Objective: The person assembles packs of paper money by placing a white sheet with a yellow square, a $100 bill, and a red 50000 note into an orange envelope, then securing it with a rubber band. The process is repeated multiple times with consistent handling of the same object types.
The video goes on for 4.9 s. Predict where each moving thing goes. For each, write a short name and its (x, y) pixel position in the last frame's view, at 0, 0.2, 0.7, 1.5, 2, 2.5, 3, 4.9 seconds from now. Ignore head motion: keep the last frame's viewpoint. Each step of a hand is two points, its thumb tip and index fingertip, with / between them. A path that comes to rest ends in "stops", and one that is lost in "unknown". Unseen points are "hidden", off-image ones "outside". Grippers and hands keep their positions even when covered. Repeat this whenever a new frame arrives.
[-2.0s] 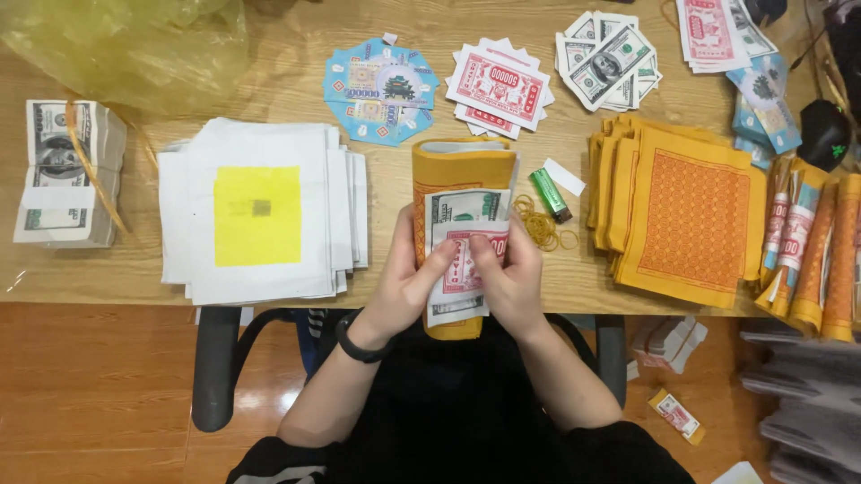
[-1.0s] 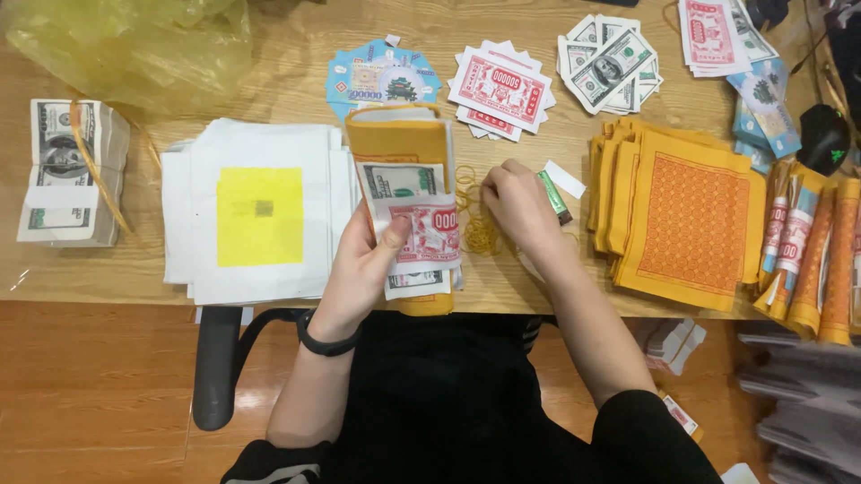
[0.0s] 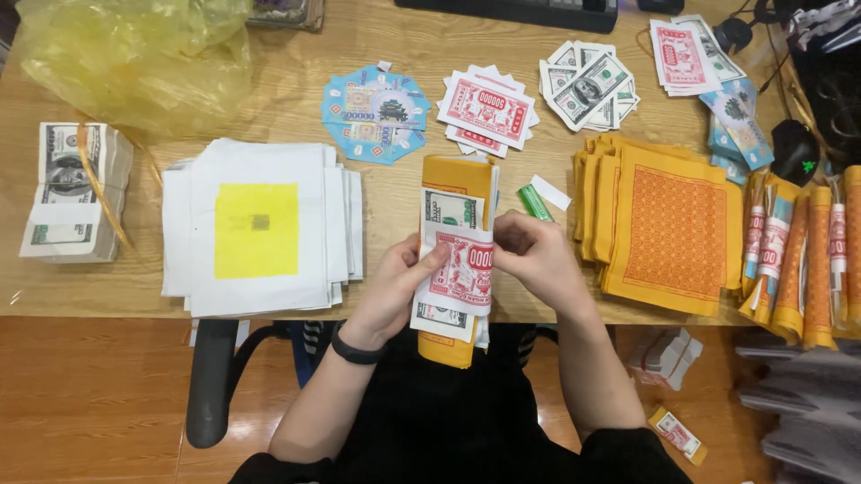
orange paper pack with banknotes: (455, 261) (457, 263) (447, 274) (500, 226) (459, 213) (506, 206) (494, 187) outside
yellow rubber band: hidden hidden hidden (447, 218) (478, 242) (497, 216) (496, 198) hidden
left hand: (452, 240)/(456, 245) (452, 240)/(456, 244) (448, 259)/(450, 256) (471, 259)/(450, 227) (476, 287)/(498, 271) (460, 226)/(447, 180) (452, 218)/(433, 172) (447, 236)/(457, 224)
right hand: (483, 252)/(483, 235) (485, 255)/(483, 227) (488, 284)/(485, 292) (497, 235)/(516, 224) (484, 219)/(485, 219) (508, 197)/(520, 172) (497, 242)/(502, 216) outside

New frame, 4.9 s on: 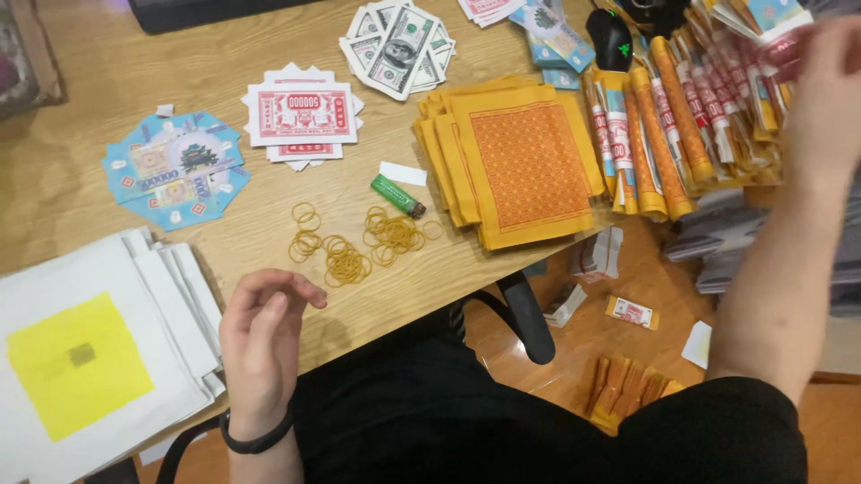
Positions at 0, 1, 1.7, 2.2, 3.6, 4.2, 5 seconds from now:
orange patterned paper wrapper: (527, 164) hidden (363, 245) (363, 245) (363, 245) (363, 245) (356, 243)
white sheets with yellow square: (81, 366) (81, 366) (81, 366) (93, 374) (236, 349) (361, 248) (362, 243)
left hand: (283, 300)/(291, 281) outside outside outside (131, 400)/(127, 375) (310, 257)/(257, 222) (359, 274)/(357, 267)

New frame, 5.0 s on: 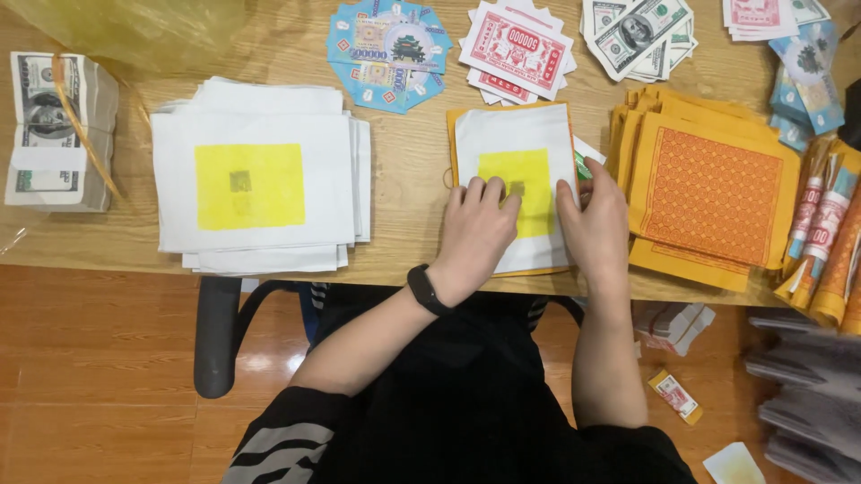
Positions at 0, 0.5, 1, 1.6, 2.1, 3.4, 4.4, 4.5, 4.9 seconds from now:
orange patterned paper wrapper: (511, 190) (526, 196) (530, 199) (551, 309) (554, 294) (409, 179) (427, 193) stops
white sheets with yellow square: (514, 192) (532, 248) (518, 257) (566, 344) (586, 315) (452, 178) (469, 192) stops
left hand: (503, 219)/(508, 211) (502, 214)/(501, 113) (465, 230)/(467, 222) (458, 301)/(501, 297) (548, 273)/(541, 251) (409, 186)/(417, 167) (424, 187)/(432, 172) (426, 188)/(435, 177) (429, 191)/(440, 179)
right hand: (561, 183)/(584, 163) (572, 234)/(570, 221) (672, 230)/(610, 207) (625, 287)/(605, 287) (635, 190)/(584, 168) (665, 27)/(641, 15) (630, 62)/outside (632, 61)/outside (628, 61)/(642, 7)

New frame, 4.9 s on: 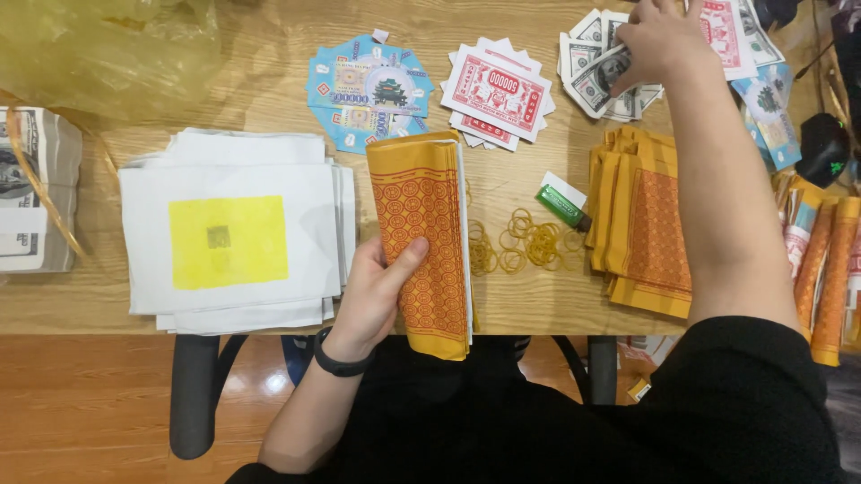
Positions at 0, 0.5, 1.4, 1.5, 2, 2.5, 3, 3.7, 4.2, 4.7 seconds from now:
orange patterned paper wrapper: (421, 245) (418, 234) (399, 180) (360, 173) (199, 196) (220, 194) (346, 223) (324, 224) (343, 211) (423, 226)
white sheets with yellow square: (465, 242) (457, 227) hidden hidden hidden hidden (381, 216) (336, 211) (371, 199) (465, 218)
$100 bill: (608, 73) (622, 61) (406, 228) (369, 222) (210, 216) (226, 207) (325, 288) (317, 279) (335, 257) (413, 296)
blue 500000 note: (371, 87) (371, 87) (371, 87) (369, 85) (358, 75) (357, 78) (395, 197) (353, 198) (377, 171) (472, 181)
red 50000 note: (496, 91) (496, 91) (496, 91) (496, 91) (496, 91) (496, 91) (494, 90) (491, 88) (507, 45) (543, 200)
left hand: (423, 245)/(433, 229) (416, 223)/(420, 203) (405, 190)/(384, 163) (374, 185)/(350, 152) (195, 213)/(184, 184) (210, 202)/(204, 175) (344, 228)/(347, 188) (317, 237)/(315, 192) (338, 224)/(335, 187) (412, 227)/(407, 179)
right hand: (607, 97)/(619, 45) (615, 93)/(647, 67) (413, 219)/(423, 210) (398, 221)/(407, 216) (361, 94)/(363, 50) (368, 89)/(388, 73) (371, 229)/(362, 241) (490, 132)/(480, 83) (522, 86)/(505, 70) (514, 244)/(536, 198)

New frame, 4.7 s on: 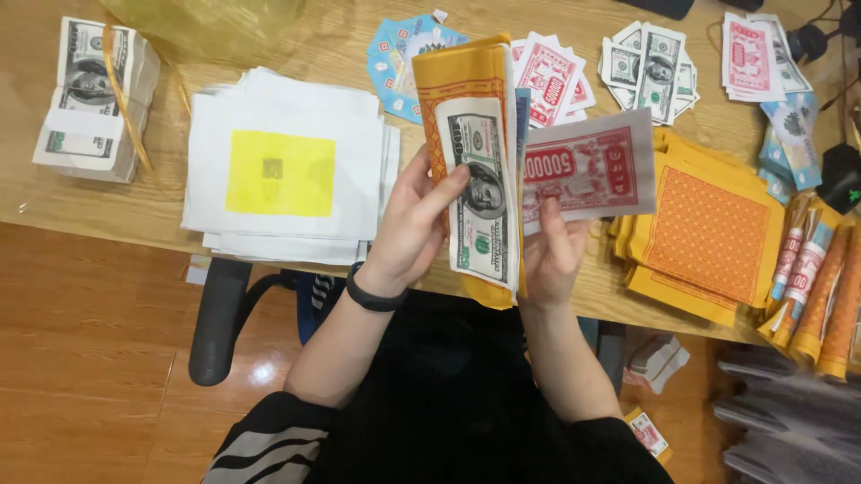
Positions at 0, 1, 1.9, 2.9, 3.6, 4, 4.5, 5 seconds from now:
orange patterned paper wrapper: (471, 172) (500, 178) (521, 190) (509, 210) (541, 245) (538, 245) (536, 249) (530, 244)
white sheets with yellow square: (511, 168) hidden hidden (542, 131) (589, 188) (584, 186) (575, 194) (567, 172)
$100 bill: (479, 192) (505, 189) (511, 209) (496, 232) (526, 264) stops
red 50000 note: (581, 168) (513, 200) (518, 214) (500, 239) (532, 272) (530, 274) (525, 279) (524, 270)
left hand: (463, 167)/(460, 129) (479, 171)/(484, 144) (495, 205)/(493, 188) (480, 222)/(494, 199) (520, 257)/(531, 242) (519, 253)/(532, 238) (514, 260)/(528, 239) (518, 252)/(526, 244)
right hand: (555, 195)/(580, 156) (490, 258)/(513, 167) (560, 183)/(542, 173) (559, 209)/(563, 207) (556, 228)/(568, 212) (546, 222)/(548, 205) (553, 226)/(559, 211) (534, 251)/(544, 225)

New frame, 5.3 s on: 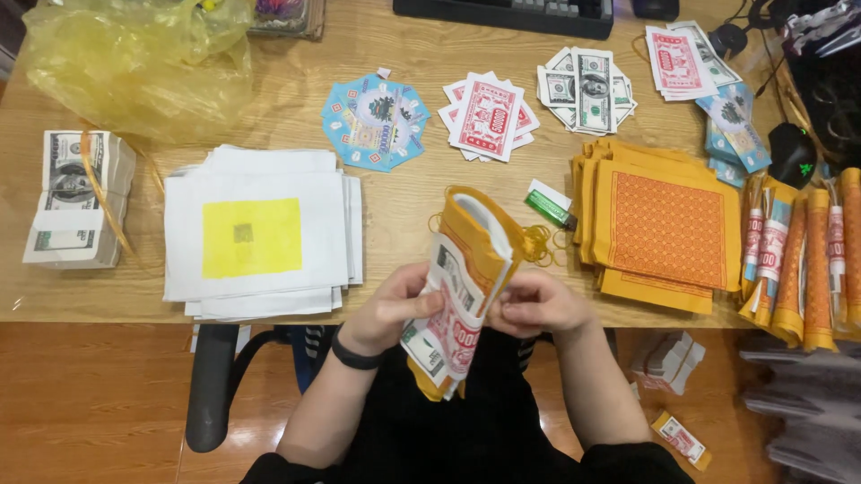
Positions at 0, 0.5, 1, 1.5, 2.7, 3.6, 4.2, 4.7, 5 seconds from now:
orange patterned paper wrapper: (464, 289) (443, 230) (506, 189) (473, 180) (516, 185) (477, 203) (816, 210) (848, 200) outside
white sheets with yellow square: (484, 225) (501, 176) (520, 123) (457, 147) hidden hidden hidden hidden hidden
$100 bill: (443, 307) (443, 245) (493, 212) hidden (491, 222) (477, 227) (807, 221) outside outside
red 50000 note: (455, 329) (448, 250) (494, 222) hidden (485, 226) (486, 235) (814, 226) (849, 215) outside
yellow rubber band: hidden (501, 249) (445, 220) (506, 228) (435, 219) (481, 232) (814, 226) hidden hidden
left hand: (445, 297)/(459, 283) (428, 236)/(438, 214) (461, 242)/(444, 217) (498, 230)/(486, 227) (408, 197)/(425, 202) (448, 201)/(455, 185) (481, 222)/(494, 207) (662, 298)/(659, 278) (651, 300)/(653, 279)
right hand: (497, 312)/(491, 303) (509, 242)/(502, 203) (498, 211)/(517, 198) (502, 215)/(505, 217) (516, 202)/(520, 193) (499, 253)/(495, 208) (778, 255)/(785, 200) (824, 235)/(854, 206) outside

